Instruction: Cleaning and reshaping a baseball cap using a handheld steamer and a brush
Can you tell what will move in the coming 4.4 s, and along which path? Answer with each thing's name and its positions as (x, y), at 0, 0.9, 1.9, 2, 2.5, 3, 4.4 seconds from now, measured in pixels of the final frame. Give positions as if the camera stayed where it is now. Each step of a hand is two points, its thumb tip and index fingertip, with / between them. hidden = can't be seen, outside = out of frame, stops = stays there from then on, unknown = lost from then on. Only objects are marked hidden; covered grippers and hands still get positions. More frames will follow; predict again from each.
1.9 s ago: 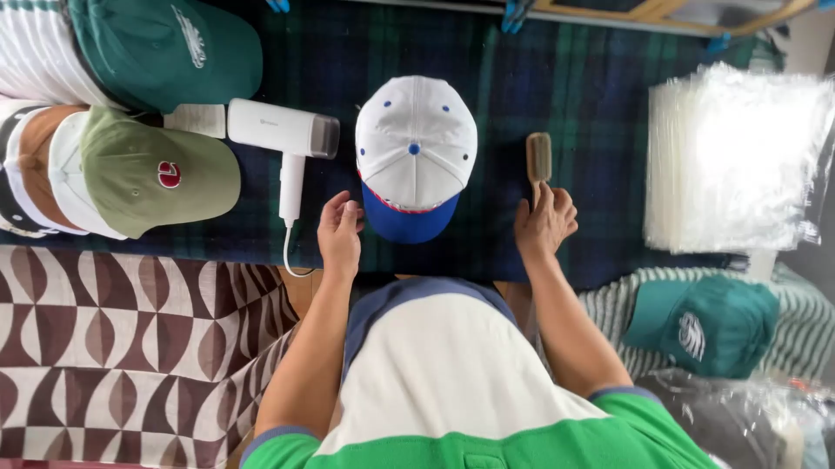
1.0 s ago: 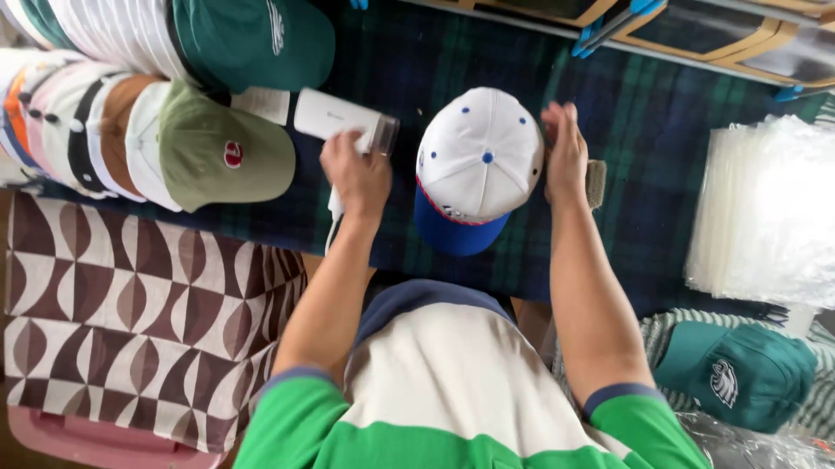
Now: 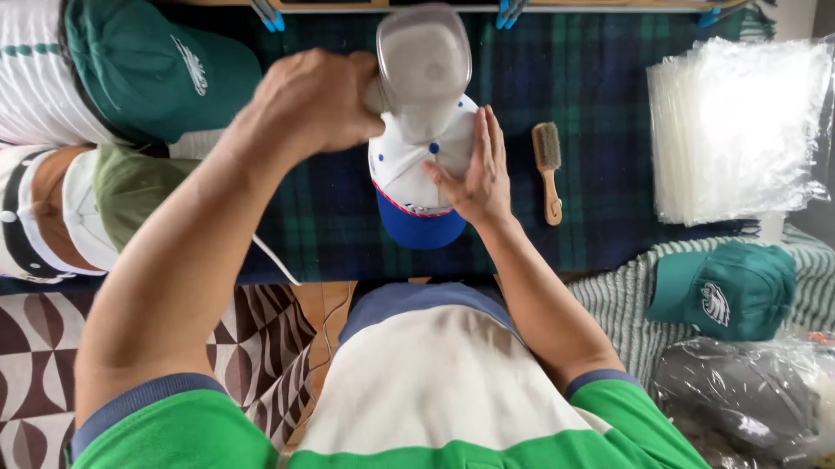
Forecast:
white handheld steamer: (420, 72) (443, 64) (409, 67) (443, 62) (367, 68) (351, 34) (344, 49)
left hand: (368, 128)/(370, 88) (382, 106)/(384, 89) (360, 116)/(359, 94) (378, 112)/(386, 85) (354, 127)/(322, 102) (335, 70)/(319, 63) (336, 104)/(324, 108)
right hand: (426, 166)/(482, 111) (422, 161)/(487, 112) (425, 161)/(487, 111) (424, 161)/(488, 112) (418, 163)/(485, 113) (429, 144)/(482, 100) (433, 145)/(484, 97)

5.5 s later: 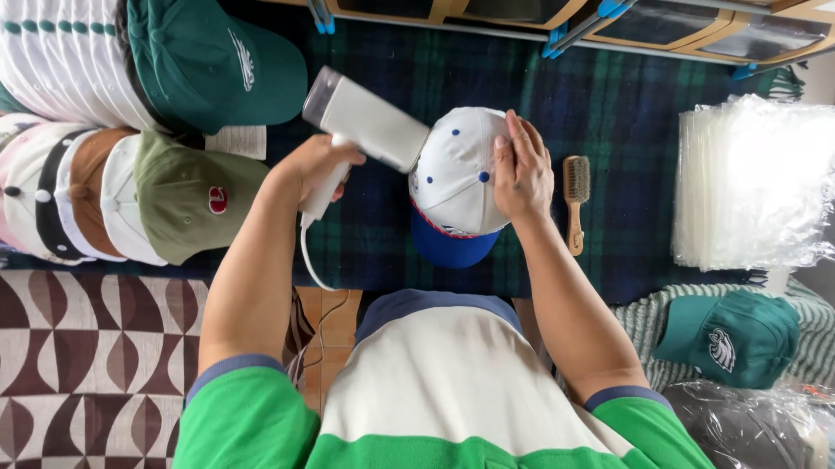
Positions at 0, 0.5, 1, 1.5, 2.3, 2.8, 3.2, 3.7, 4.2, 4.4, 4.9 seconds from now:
white handheld steamer: (361, 125) (391, 78) (450, 102) (495, 95) (357, 196) (356, 198) (353, 178) (355, 141) (381, 90) (445, 64) (456, 107)
left hand: (362, 159)/(352, 164) (381, 113)/(371, 114) (425, 155)/(406, 138) (446, 140)/(428, 127) (372, 229)/(369, 222) (369, 224)/(365, 226) (365, 202)/(356, 213) (359, 169)/(349, 177) (371, 128)/(357, 122) (424, 114)/(410, 98) (424, 146)/(395, 137)

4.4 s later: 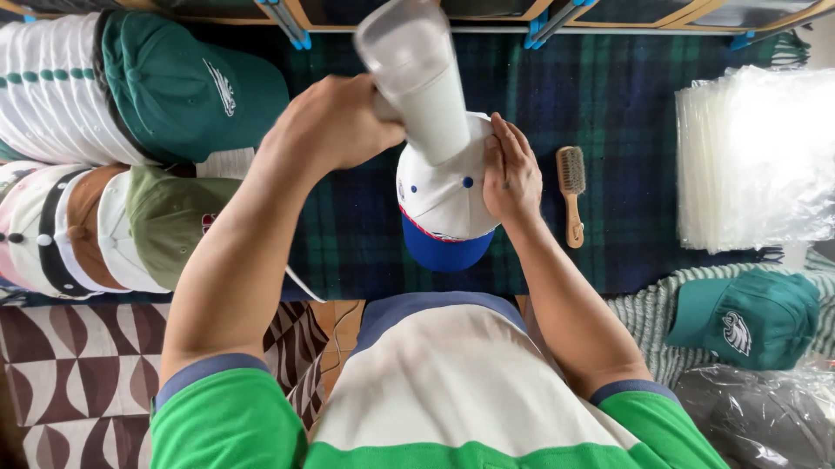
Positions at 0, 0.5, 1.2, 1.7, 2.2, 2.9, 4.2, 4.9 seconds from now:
white handheld steamer: (415, 78) (430, 121) (501, 100) (424, 144) (352, 202) (343, 164) (396, 144) (331, 201)
left hand: (398, 132)/(385, 115) (402, 163)/(372, 156) (454, 146)/(438, 125) (382, 193)/(380, 177) (350, 243)/(338, 225) (354, 188)/(350, 194) (389, 196)/(366, 186) (365, 242)/(341, 221)
right hand: (497, 141)/(495, 116) (498, 135)/(497, 113) (477, 181)/(502, 134) (477, 183)/(506, 128) (484, 144)/(499, 113) (490, 146)/(504, 114) (491, 142)/(501, 113) (437, 268)/(440, 238)

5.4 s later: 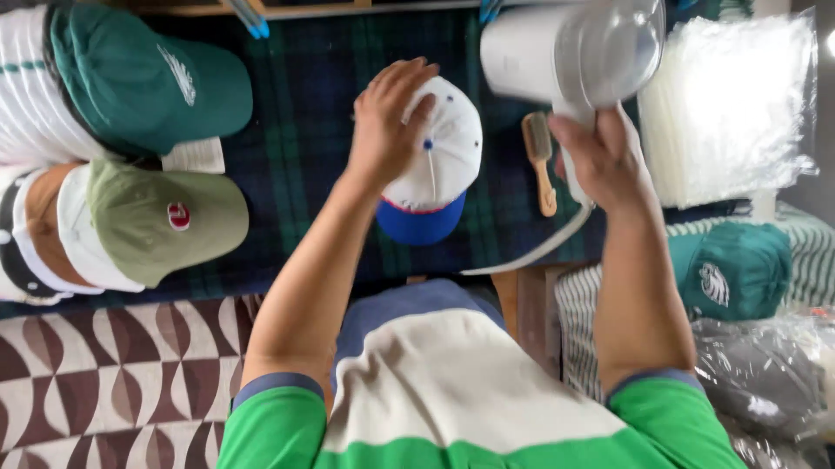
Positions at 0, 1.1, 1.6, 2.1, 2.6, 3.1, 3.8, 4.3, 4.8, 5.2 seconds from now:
white handheld steamer: (571, 59) (442, 35) (467, 28) (540, 113) (489, 88) (476, 83) (538, 129) (484, 95) (489, 76) (544, 149)
left hand: (430, 100)/(433, 70) (427, 153)/(394, 117) (437, 138)/(396, 94) (417, 134)/(395, 95) (415, 140)/(392, 98) (408, 142)/(378, 94) (402, 140)/(379, 96) (404, 140)/(376, 91) (398, 132)/(387, 90) (402, 118)/(383, 86)
right hand: (556, 121)/(567, 88) (460, 82)/(479, 56) (489, 53)/(497, 38) (558, 126)/(545, 139) (495, 136)/(511, 107) (492, 137)/(514, 106) (553, 141)/(539, 153) (484, 143)/(507, 112) (501, 123)/(524, 112) (553, 172)/(534, 174)

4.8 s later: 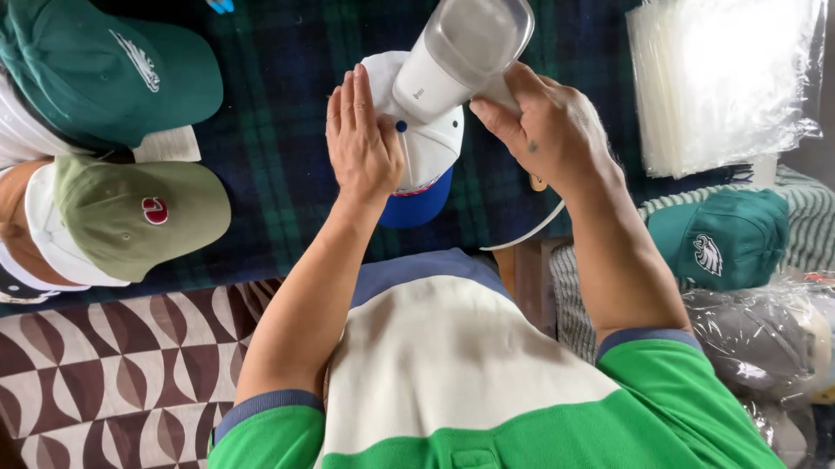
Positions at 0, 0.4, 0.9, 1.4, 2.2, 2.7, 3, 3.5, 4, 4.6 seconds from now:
white handheld steamer: (465, 55) (531, 127) (523, 70) (526, 97) (537, 131) (466, 54) (443, 44) (490, 17) (527, 108) (536, 179)
left hand: (376, 116)/(360, 72) (378, 101)/(356, 66) (376, 95)/(359, 61) (377, 94)/(361, 61) (378, 84)/(369, 60) (371, 77)/(367, 62) (372, 77)/(366, 62) (379, 112)/(373, 78) (380, 114)/(372, 77) (353, 173)/(351, 160)
right hand: (479, 106)/(504, 91) (541, 152)/(522, 153) (540, 88)/(524, 99) (540, 133)/(535, 143) (553, 153)/(539, 165) (468, 119)/(501, 107) (450, 111)/(477, 67) (513, 23)/(514, 46) (541, 144)/(531, 142) (530, 218)/(539, 228)

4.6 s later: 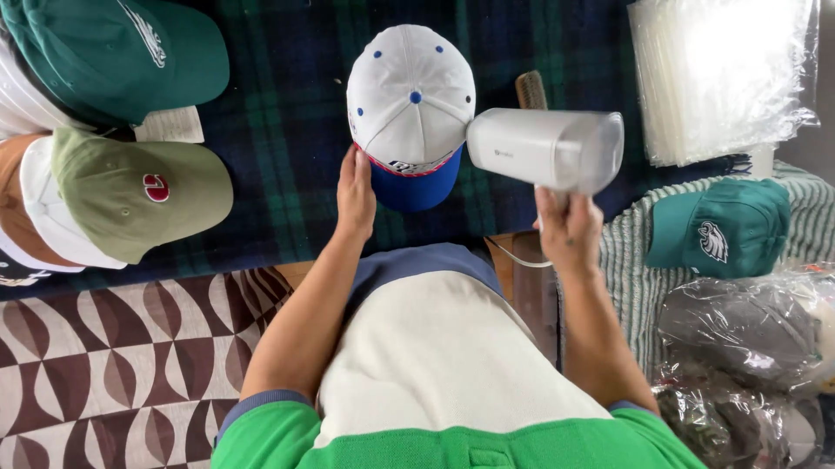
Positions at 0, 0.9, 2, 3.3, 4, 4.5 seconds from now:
white handheld steamer: (545, 151) (499, 171) (460, 148) (355, 202) (346, 202) (382, 150)
left hand: (359, 150)/(355, 140) (366, 166)/(376, 170) (432, 225)/(437, 178) (382, 226)/(381, 220) (379, 226)/(337, 200) (382, 192)/(356, 150)
right hand: (540, 191)/(548, 203) (492, 202)/(513, 190) (414, 205)/(429, 181) (419, 54)/(411, 23) stops

